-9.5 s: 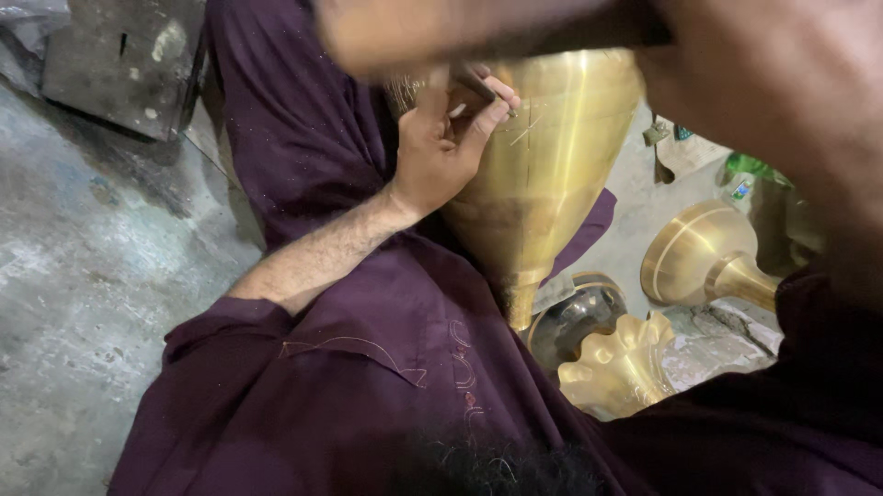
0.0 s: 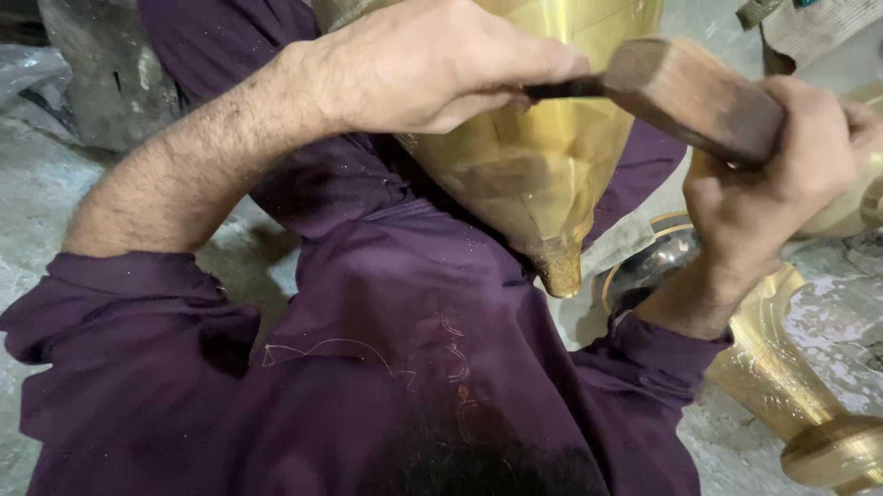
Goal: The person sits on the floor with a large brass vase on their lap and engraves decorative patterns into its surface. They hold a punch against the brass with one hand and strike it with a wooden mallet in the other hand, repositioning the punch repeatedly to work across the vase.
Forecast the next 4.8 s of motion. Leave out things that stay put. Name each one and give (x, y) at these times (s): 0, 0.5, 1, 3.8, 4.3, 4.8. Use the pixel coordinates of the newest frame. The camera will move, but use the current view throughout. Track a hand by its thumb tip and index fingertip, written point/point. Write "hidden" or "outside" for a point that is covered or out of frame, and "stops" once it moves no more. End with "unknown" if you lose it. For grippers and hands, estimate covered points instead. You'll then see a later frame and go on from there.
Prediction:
dark metal punch: (563, 90) (585, 156) (584, 183) (606, 88) (610, 69) (614, 49)
wooden mallet: hidden (803, 250) (678, 232) (737, 116) (817, 108) (771, 67)
left hand: (525, 98)/(591, 76) (532, 148)/(621, 154) (568, 174)/(635, 207) (598, 115)/(684, 90) unknown

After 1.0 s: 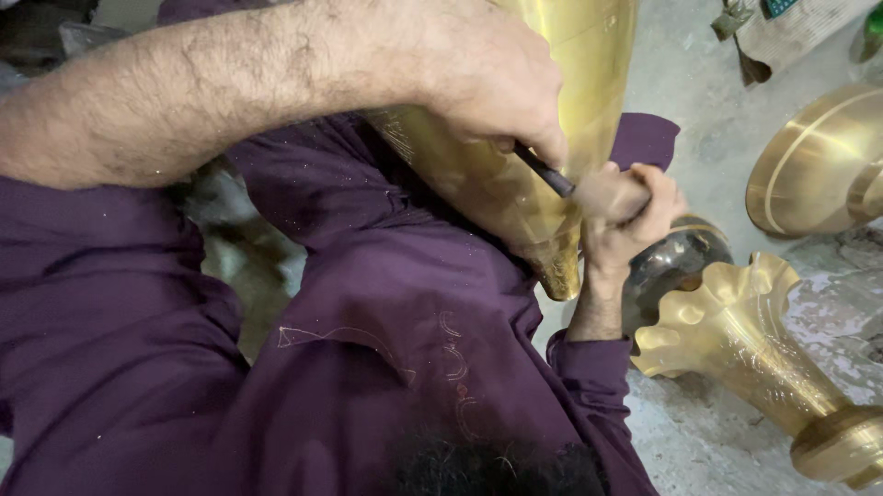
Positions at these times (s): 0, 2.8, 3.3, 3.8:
dark metal punch: (544, 169) (555, 76) (557, 58) (560, 39)
wooden mallet: (615, 197) (681, 97) (757, 87) (714, 52)
left hand: (527, 161)/(594, 190) (551, 103)/(625, 72) unknown
right hand: outside (683, 108)/(736, 81) (712, 88)/(743, 63) (722, 94)/(737, 84)

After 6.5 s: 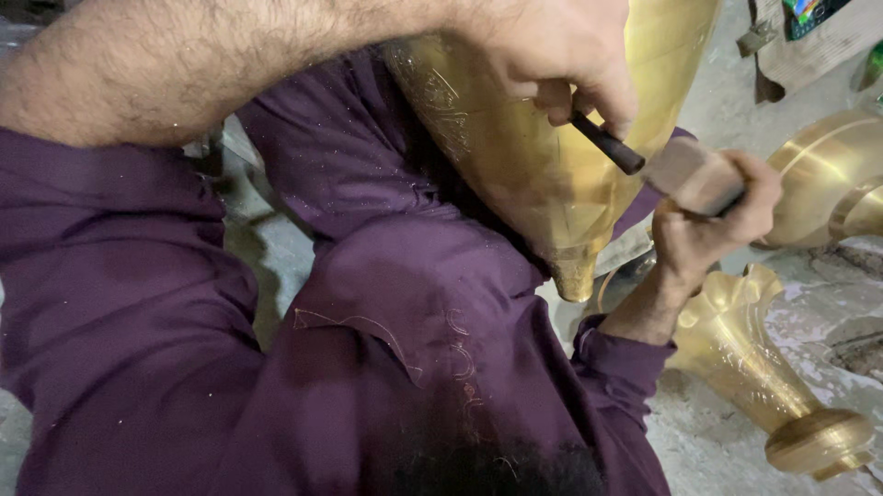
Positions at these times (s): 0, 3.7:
dark metal punch: (604, 142) (324, 117)
left hand: (591, 160)/(650, 202) (376, 128)/(362, 64)

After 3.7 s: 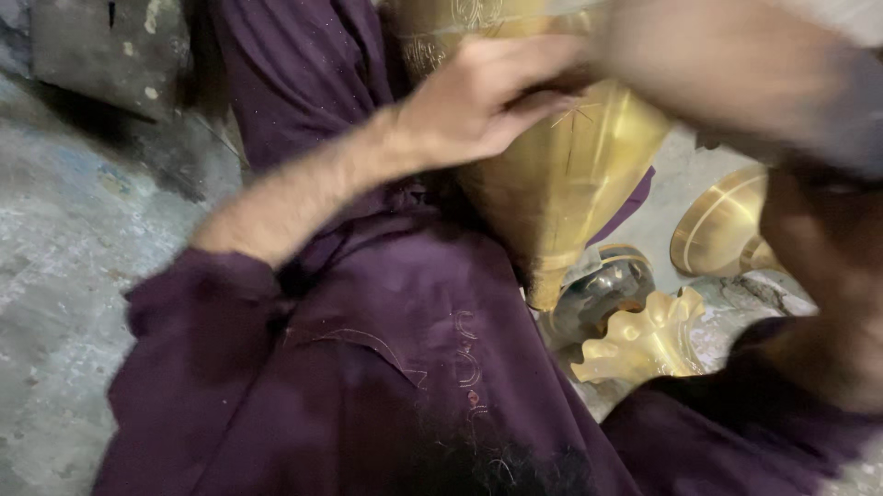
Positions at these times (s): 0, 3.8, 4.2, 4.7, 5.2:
dark metal punch: (566, 83) outside (701, 42) (708, 129) (752, 190)
wooden mallet: (752, 80) outside outside outside outside
left hand: (615, 101)/(665, 34) (679, 31)/outside (693, 78)/(799, 29) (673, 120)/(763, 156) (756, 145)/(780, 191)
right hand: (787, 188)/(817, 152) (821, 102)/outside outside outside outside

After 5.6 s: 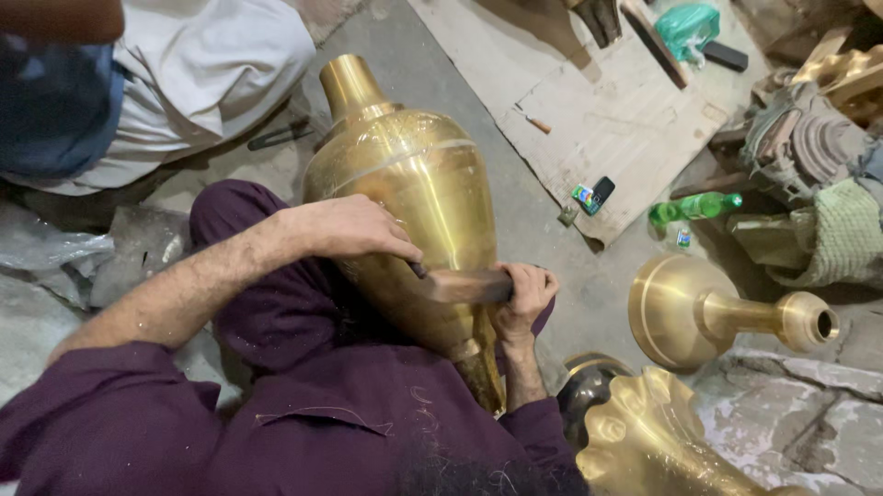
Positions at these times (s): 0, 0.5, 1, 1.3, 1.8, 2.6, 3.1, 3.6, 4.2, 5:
dark metal punch: (417, 267) (420, 192) (437, 199) (338, 185) (318, 159) (467, 131) (469, 157) (468, 150) (468, 129) (464, 145)
wooden mallet: (470, 287) (559, 277) (567, 264) (568, 260) (558, 221) (502, 151) (528, 129) (527, 134) (535, 124) (511, 125)
left hand: (396, 244)/(436, 258) (432, 207)/(440, 178) (448, 213)/(453, 180) (369, 194)/(356, 168) (355, 146)/(339, 124) (449, 142)/(480, 132) (443, 152)/(473, 169) (446, 157)/(477, 163) (458, 141)/(488, 133) (439, 143)/(475, 150)
right hand: (490, 262)/(500, 244) (540, 261)/(561, 254) (542, 255)/(555, 249) (533, 268)/(547, 254) (498, 214)/(514, 196) (496, 162)/(523, 150) (519, 109)/(554, 108) (519, 106)/(541, 94) (514, 126)/(537, 112) (521, 113)/(535, 100)

